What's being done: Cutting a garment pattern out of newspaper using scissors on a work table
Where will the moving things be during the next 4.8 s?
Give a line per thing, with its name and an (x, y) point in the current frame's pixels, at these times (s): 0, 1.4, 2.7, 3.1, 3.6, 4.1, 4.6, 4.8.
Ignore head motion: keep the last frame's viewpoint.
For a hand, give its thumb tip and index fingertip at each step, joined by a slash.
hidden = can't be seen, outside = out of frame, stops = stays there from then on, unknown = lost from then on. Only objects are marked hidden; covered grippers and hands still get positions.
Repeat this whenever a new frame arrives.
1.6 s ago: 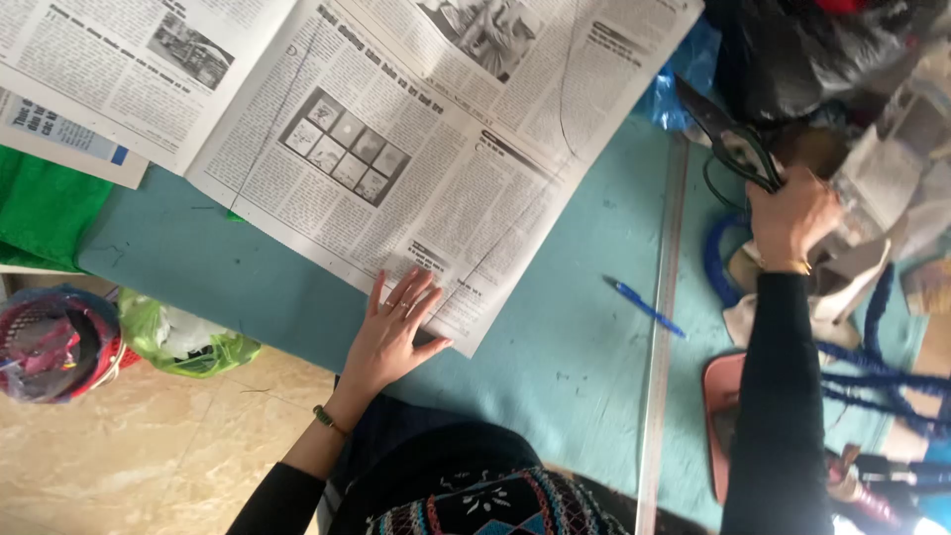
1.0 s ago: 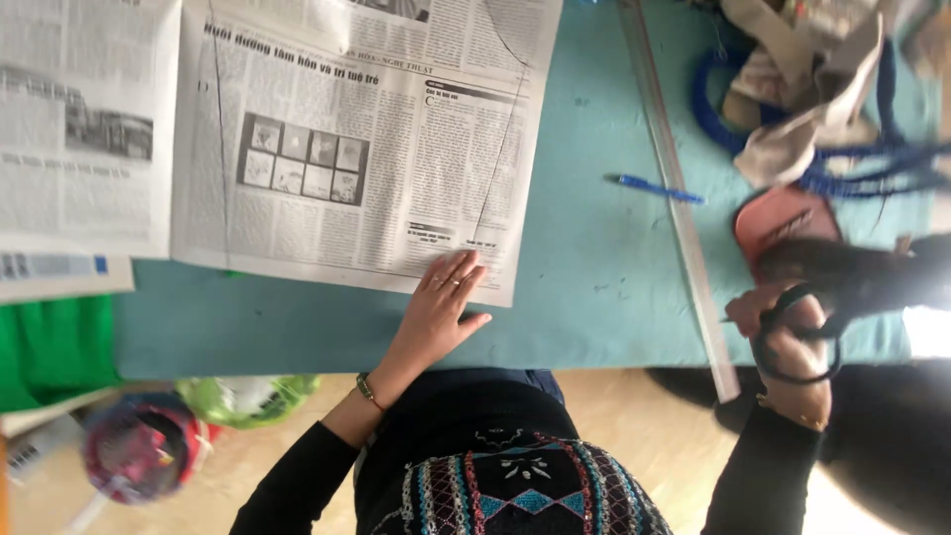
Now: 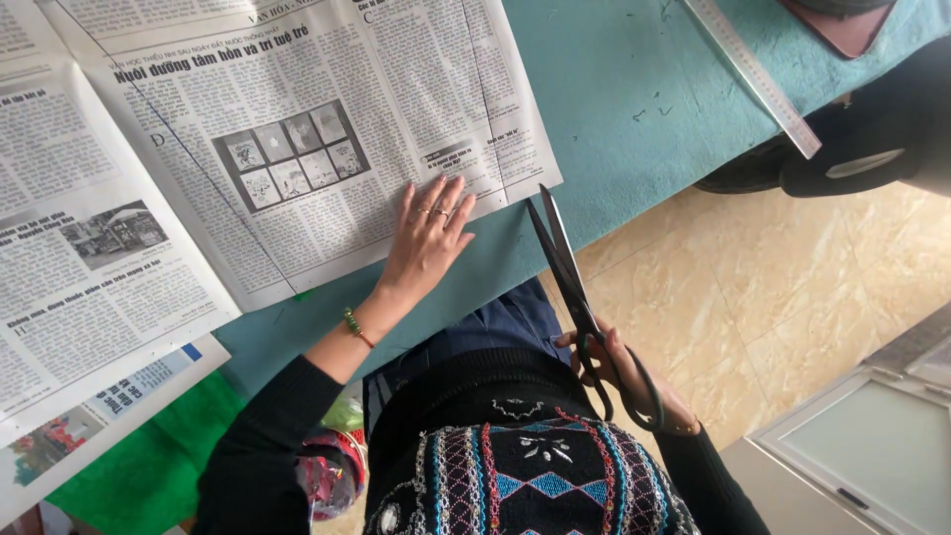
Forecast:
large black scissors: (580, 305) (525, 264) (529, 266) (529, 267) (513, 224) (512, 215) (503, 189) (500, 177)
newspaper sheet with drawn pattern: (238, 178) (238, 178) (238, 178) (222, 179) stops
left hand: (472, 235)/(472, 198) (492, 208)/(490, 213) (490, 205)/(487, 210) (487, 204)/(481, 206) (474, 199)/(467, 203) (467, 199)/(460, 202) (460, 199)/(454, 201) (445, 196)/(440, 199)
right hand: (616, 331)/(572, 306) (520, 305)/(535, 254) (523, 304)/(539, 261) (527, 303)/(540, 264) (514, 255)/(520, 219) (516, 245)/(520, 212) (507, 212)/(513, 182) (503, 201)/(510, 172)

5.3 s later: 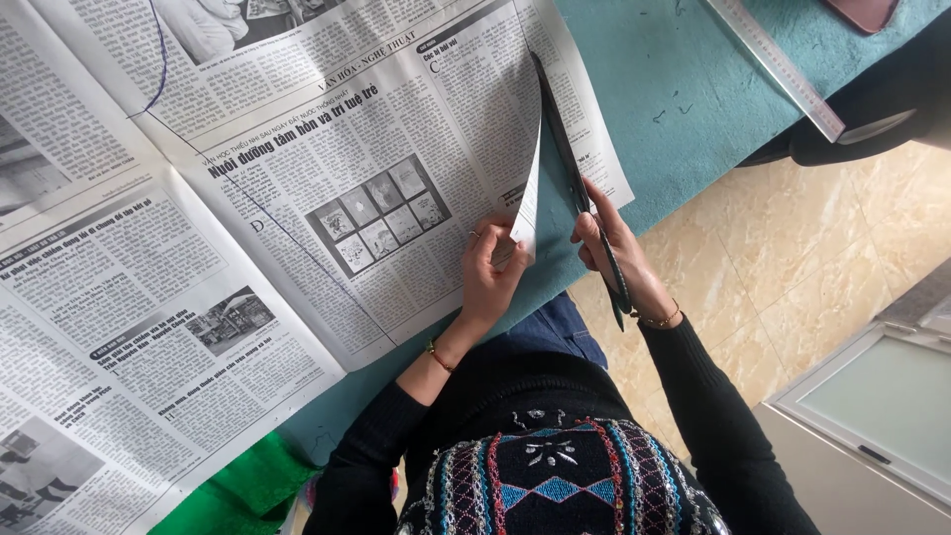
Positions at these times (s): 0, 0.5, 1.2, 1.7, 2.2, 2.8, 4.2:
large black scissors: (576, 186) (567, 154) (557, 125) (547, 102) (542, 91) (549, 99) (502, 407)
newspaper sheet with drawn pattern: (288, 218) (286, 220) (283, 223) (280, 222) (278, 222) (279, 222) (234, 285)
left hand: (526, 240)/(517, 241) (520, 244)/(513, 243) (515, 246)/(512, 248) (515, 248)/(511, 250) (514, 251)/(516, 247) (523, 245)/(517, 245) (399, 360)/(372, 324)
right hand: (583, 214)/(582, 177) (570, 178)/(572, 148) (557, 146)/(560, 118) (548, 112)/(550, 88) (537, 103)/(538, 73) (544, 103)/(542, 88) (544, 457)/(492, 420)

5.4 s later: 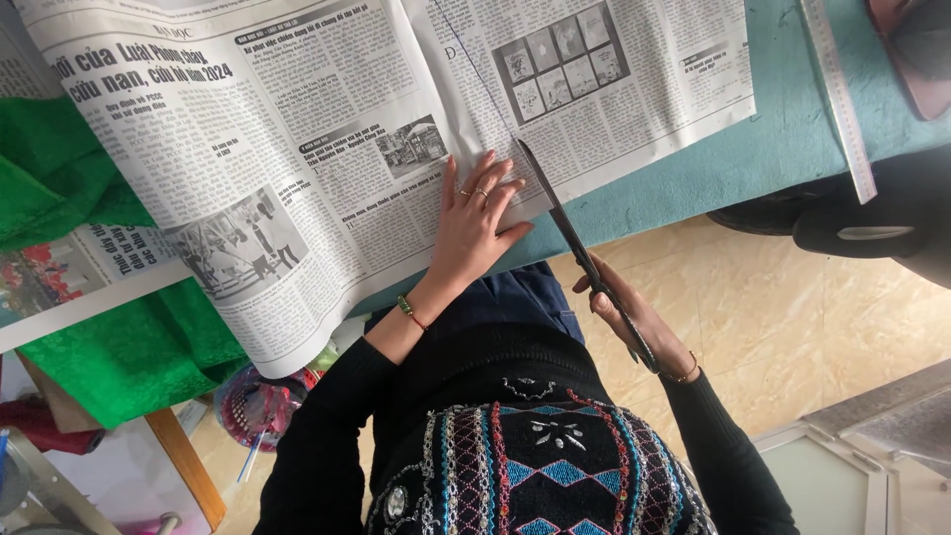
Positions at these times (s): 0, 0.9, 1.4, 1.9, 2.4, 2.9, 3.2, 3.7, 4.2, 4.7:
large black scissors: (584, 257) (584, 255) (583, 258) (565, 225) (554, 203) (552, 204) (553, 211) (542, 189) (530, 169) (518, 141)
left hand: (533, 221)/(522, 182) (533, 221)/(519, 182) (534, 222)/(518, 179) (533, 224)/(516, 169) (523, 219)/(513, 167) (503, 207)/(513, 160) (501, 218)/(512, 170) stops
right hand: (594, 297)/(581, 254) (600, 287)/(577, 251) (596, 282)/(575, 257) (575, 251)/(554, 227) (566, 232)/(551, 218) (561, 225)/(543, 226) (565, 237)/(543, 235) (552, 213)/(532, 213) (539, 191)/(522, 193) (528, 167)/(514, 176)

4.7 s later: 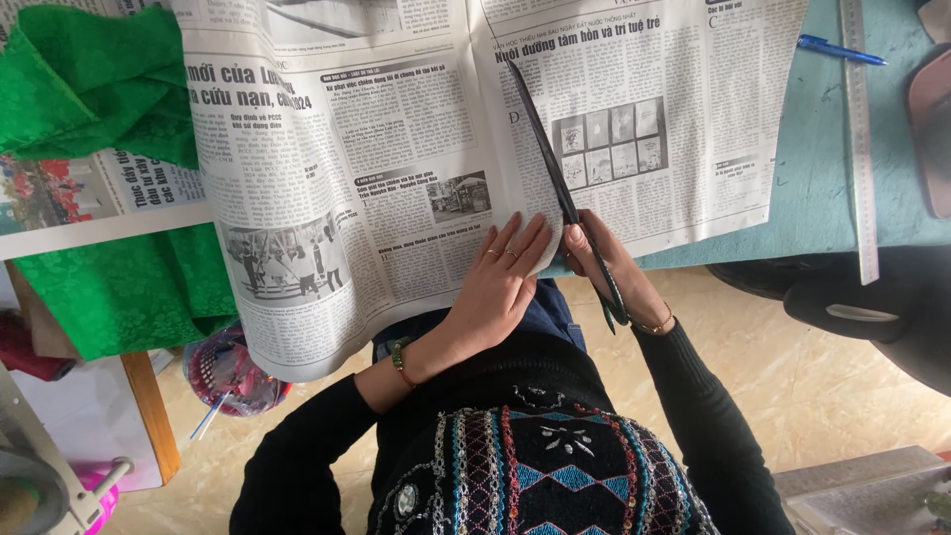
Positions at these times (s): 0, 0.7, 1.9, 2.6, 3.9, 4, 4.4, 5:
large black scissors: (565, 199) (557, 174) (549, 143) (546, 132) (803, 84) (850, 50) outside outside
newspaper sheet with drawn pattern: (461, 153) (462, 151) (462, 149) (464, 149) (474, 99) (473, 97) (491, 99) (518, 99)
left hand: (534, 271)/(552, 229) (535, 271)/(554, 229) (535, 273)/(552, 230) (536, 272)/(554, 231) (586, 267)/(568, 235) (588, 259)/(568, 237) (611, 220)/(586, 209) (489, 232)/(486, 228)
right hand: (572, 225)/(554, 230) (560, 196)/(549, 216) (551, 159)/(545, 183) (547, 144)/(540, 174) (771, 124)/(765, 126) (813, 84)/(818, 84) outside outside

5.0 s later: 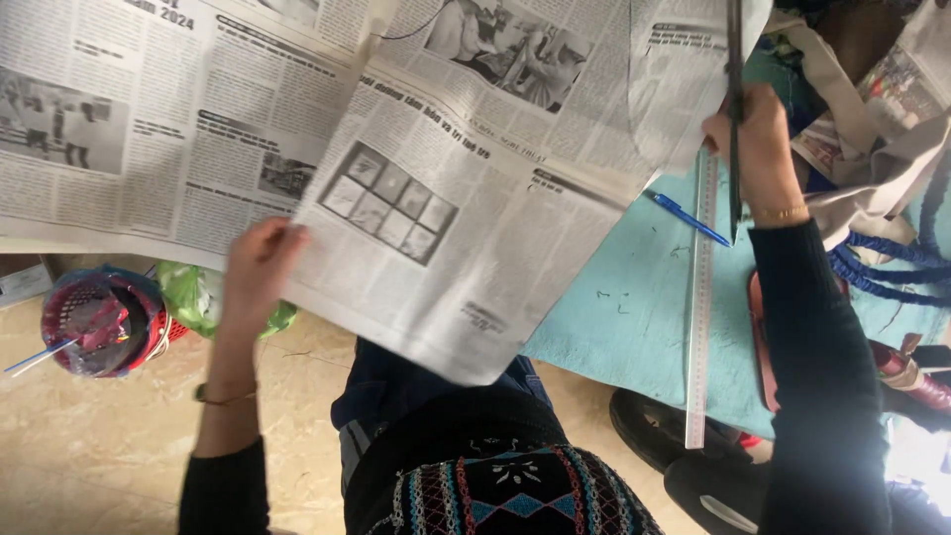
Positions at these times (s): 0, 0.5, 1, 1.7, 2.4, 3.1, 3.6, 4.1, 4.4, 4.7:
large black scissors: (736, 97) (711, 62) (736, 119) (763, 205) (757, 191) (749, 200) (756, 193) (755, 194) stops
newspaper sheet with drawn pattern: (371, 134) (441, 128) (526, 159) stops
left hand: (307, 233)/(314, 234) (367, 290)/(354, 276) (541, 216)/(518, 176) (639, 198)/(634, 143) (647, 162)/(639, 147) stops
right hand: (706, 130)/(720, 137) (704, 102)/(710, 99) (726, 149)/(721, 151) (806, 213)/(746, 228) (788, 217)/(747, 208) (777, 221)/(738, 212) (793, 201)/(741, 214) (783, 212)/(742, 207) (774, 215)/(740, 199) (775, 214)/(738, 211)

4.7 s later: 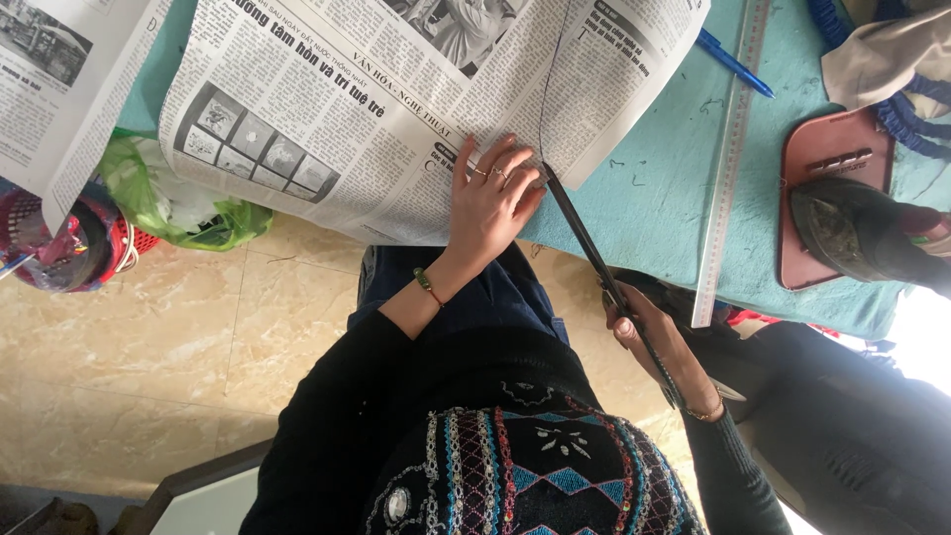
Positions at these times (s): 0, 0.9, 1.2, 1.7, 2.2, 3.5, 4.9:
large black scissors: (611, 284) (601, 285) (597, 287) (583, 286) (580, 283) (559, 271) (537, 244)
newspaper sheet with drawn pattern: (361, 110) (361, 110) (361, 110) (361, 110) (361, 110) (356, 84) (332, 51)
left hand: (543, 185)/(535, 175) (540, 182)/(534, 173) (542, 183)/(535, 172) (541, 181)/(535, 171) (541, 181)/(534, 172) (530, 171)/(525, 170) (520, 164)/(511, 165)
right hand: (618, 317)/(598, 292) (613, 317)/(583, 302) (612, 321)/(584, 299) (591, 317)/(565, 287) (582, 314)/(567, 285) (560, 295)/(546, 270) (529, 272)/(530, 249)

